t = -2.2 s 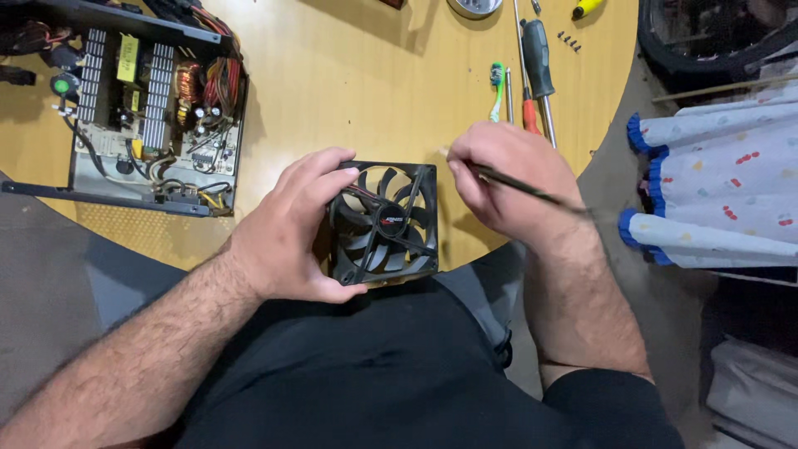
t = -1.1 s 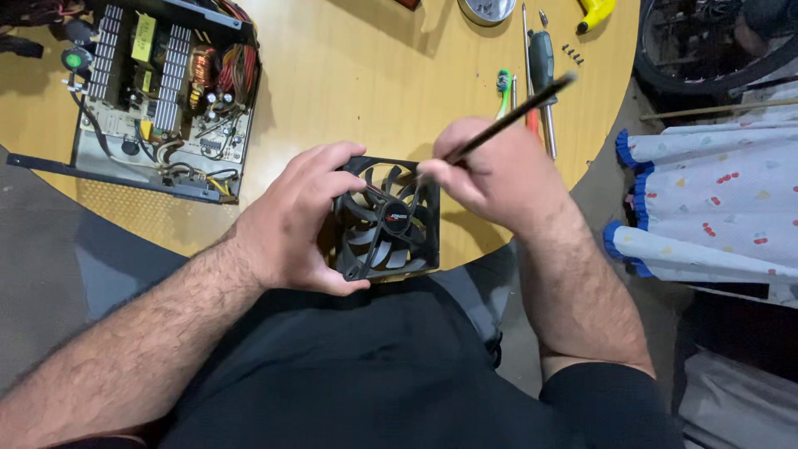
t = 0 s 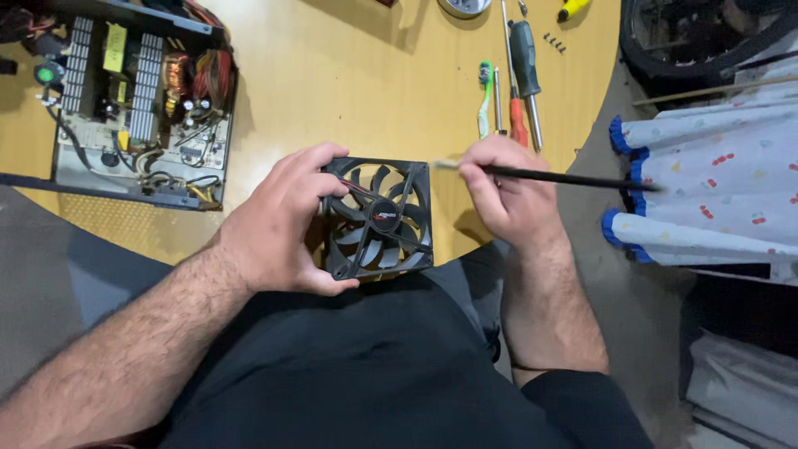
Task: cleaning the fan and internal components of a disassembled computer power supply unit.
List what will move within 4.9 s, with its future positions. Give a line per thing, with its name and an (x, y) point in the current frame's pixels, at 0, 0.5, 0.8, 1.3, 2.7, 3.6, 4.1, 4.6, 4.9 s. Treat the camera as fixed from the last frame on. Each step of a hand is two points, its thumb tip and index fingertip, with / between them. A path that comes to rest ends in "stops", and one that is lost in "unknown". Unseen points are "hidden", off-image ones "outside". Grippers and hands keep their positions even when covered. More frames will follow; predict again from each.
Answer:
long black paintbrush: (549, 177) (523, 188) (547, 178) (516, 197) (509, 182) (507, 165) (518, 151) (539, 155) (543, 194)
right hand: (459, 163)/(460, 171) (452, 172)/(453, 176) (456, 170)/(456, 177) (462, 163)/(459, 167) (467, 172)/(462, 163) (446, 167)/(443, 172) (448, 165)/(447, 169) (458, 159)/(452, 164) (463, 172)/(456, 173)

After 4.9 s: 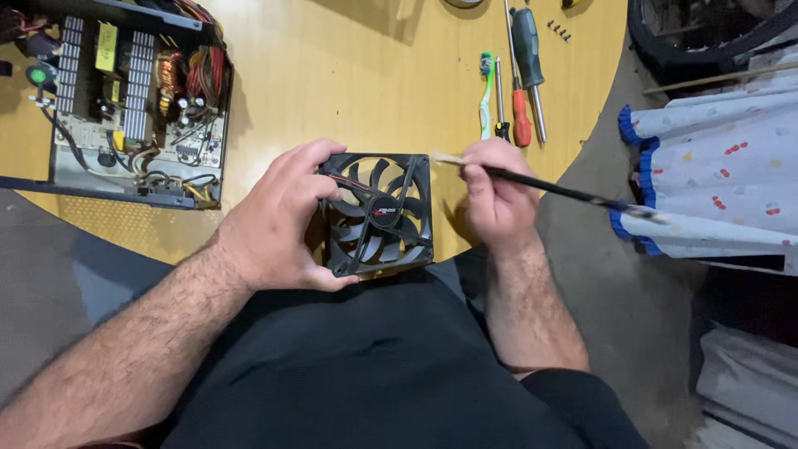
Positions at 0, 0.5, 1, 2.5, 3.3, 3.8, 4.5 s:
black square cooling fan: (382, 212) (387, 212) (452, 276) (471, 321) (404, 215) (394, 216) (404, 219)
long black paintbrush: (549, 188) (605, 242) (599, 296) (607, 293) (535, 225) (478, 198) (499, 213)
left hand: (356, 279)/(346, 192) (355, 286)/(321, 198) (406, 341)/(304, 250) (391, 390)/(340, 322) (375, 285)/(351, 241) (367, 279)/(360, 230) (368, 282)/(356, 234)
right hand: (465, 167)/(458, 168) (553, 231)/(544, 200) (555, 262)/(535, 242) (595, 290)/(594, 250) (443, 215)/(446, 214) (406, 208)/(413, 208) (422, 206)/(430, 210)

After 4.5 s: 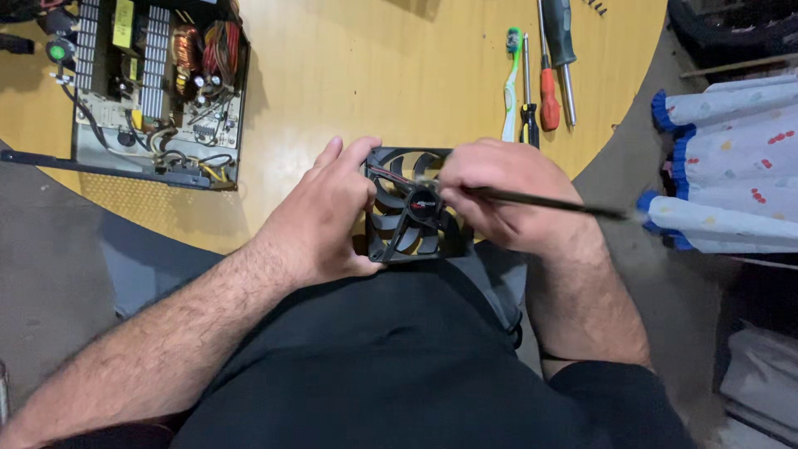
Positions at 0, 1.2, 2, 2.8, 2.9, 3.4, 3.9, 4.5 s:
black square cooling fan: (421, 205) (425, 204) (414, 205) (424, 188) (421, 188) (420, 172) (412, 195) (408, 187)
long black paintbrush: (524, 200) (528, 207) (495, 183) (533, 257) (491, 265) (503, 256) (496, 238) (573, 233)
left hand: (383, 268)/(372, 219) (395, 262)/(383, 160) (390, 264)/(378, 145) (394, 262)/(376, 137) (398, 261)/(375, 141) (398, 260)/(374, 165) (398, 283)/(394, 153) (396, 277)/(389, 152)
right hand: (441, 191)/(449, 195) (444, 192)/(450, 199) (409, 171)/(410, 175) (446, 258)/(436, 249) (424, 251)/(421, 250) (457, 247)/(486, 200) (464, 232)/(486, 186) (504, 210)/(500, 211)

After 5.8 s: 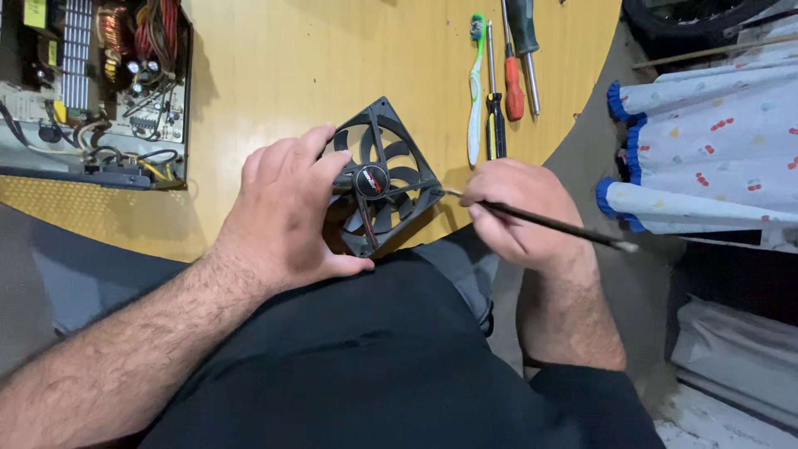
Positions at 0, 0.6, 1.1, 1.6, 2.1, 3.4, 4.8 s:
long black paintbrush: (536, 218) (536, 205) (619, 220) (586, 239) (540, 227) (534, 232) (523, 204)
left hand: (366, 277)/(346, 158) (364, 276)/(347, 155) (362, 272)/(348, 148) (363, 272)/(345, 145) (363, 267)/(346, 146) (361, 272)/(350, 149) (364, 272)/(319, 176)
right hand: (472, 204)/(467, 208) (466, 195)/(464, 195) (542, 206)/(533, 198) (512, 221)/(502, 209) (507, 209)/(498, 196) (484, 204)/(482, 199) (448, 194)/(444, 192)

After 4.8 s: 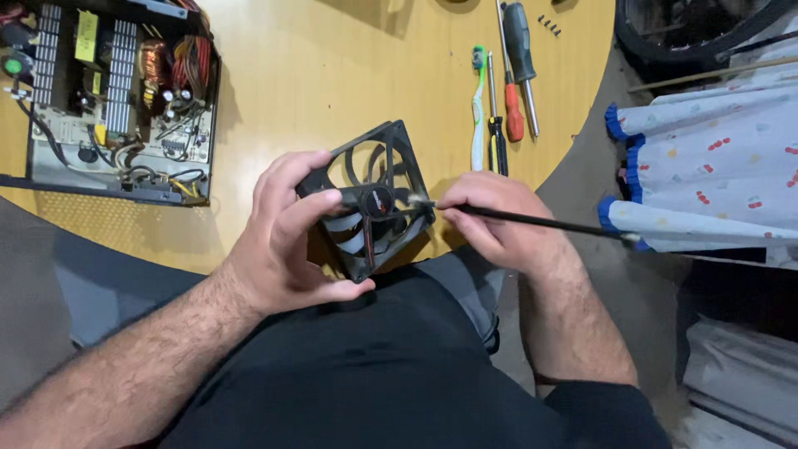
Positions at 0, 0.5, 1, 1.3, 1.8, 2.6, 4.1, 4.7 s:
black square cooling fan: (372, 201) (368, 199) (372, 198) (372, 192) (385, 200) stops
long black paintbrush: (524, 220) (520, 209) (529, 216) (534, 173) (475, 141) (455, 129) stops
green and white toothbrush: (478, 110) (478, 110) (478, 110) (478, 110) (478, 110) (497, 97) (511, 229) (489, 231)
left hand: (374, 284)/(335, 193) (371, 279)/(336, 197) (371, 276)/(337, 193) (370, 273)/(336, 182) (371, 281)/(349, 170) (371, 272)/(363, 170) stops
right hand: (453, 211)/(450, 209) (451, 205)/(454, 211) (452, 209)/(455, 213) (502, 206)/(521, 215) (467, 167)/(477, 165) (492, 160)/(497, 129) (527, 247)/(507, 228) (502, 246)/(489, 228)

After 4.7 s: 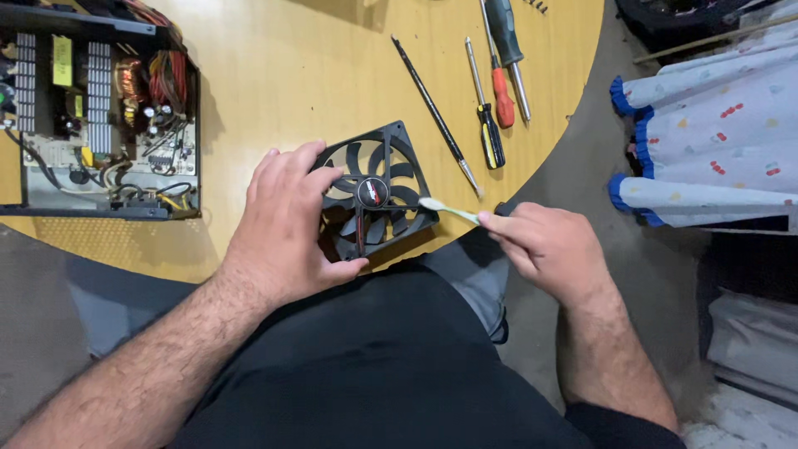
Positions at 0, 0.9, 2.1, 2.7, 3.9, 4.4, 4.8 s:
green and white toothbrush: (484, 221) (499, 228) (480, 232) (466, 236) (491, 228) (432, 261) (437, 260)
left hand: (363, 265)/(341, 171) (361, 268)/(340, 170) (362, 268)/(337, 173) (361, 268)/(337, 172) (353, 268)/(333, 152) (348, 270)/(308, 136) (363, 273)/(332, 167)
right hand: (498, 235)/(483, 217) (510, 235)/(495, 224) (493, 243)/(479, 238) (485, 241)/(467, 239) (495, 240)/(492, 221) (454, 267)/(434, 253) (457, 274)/(442, 255)

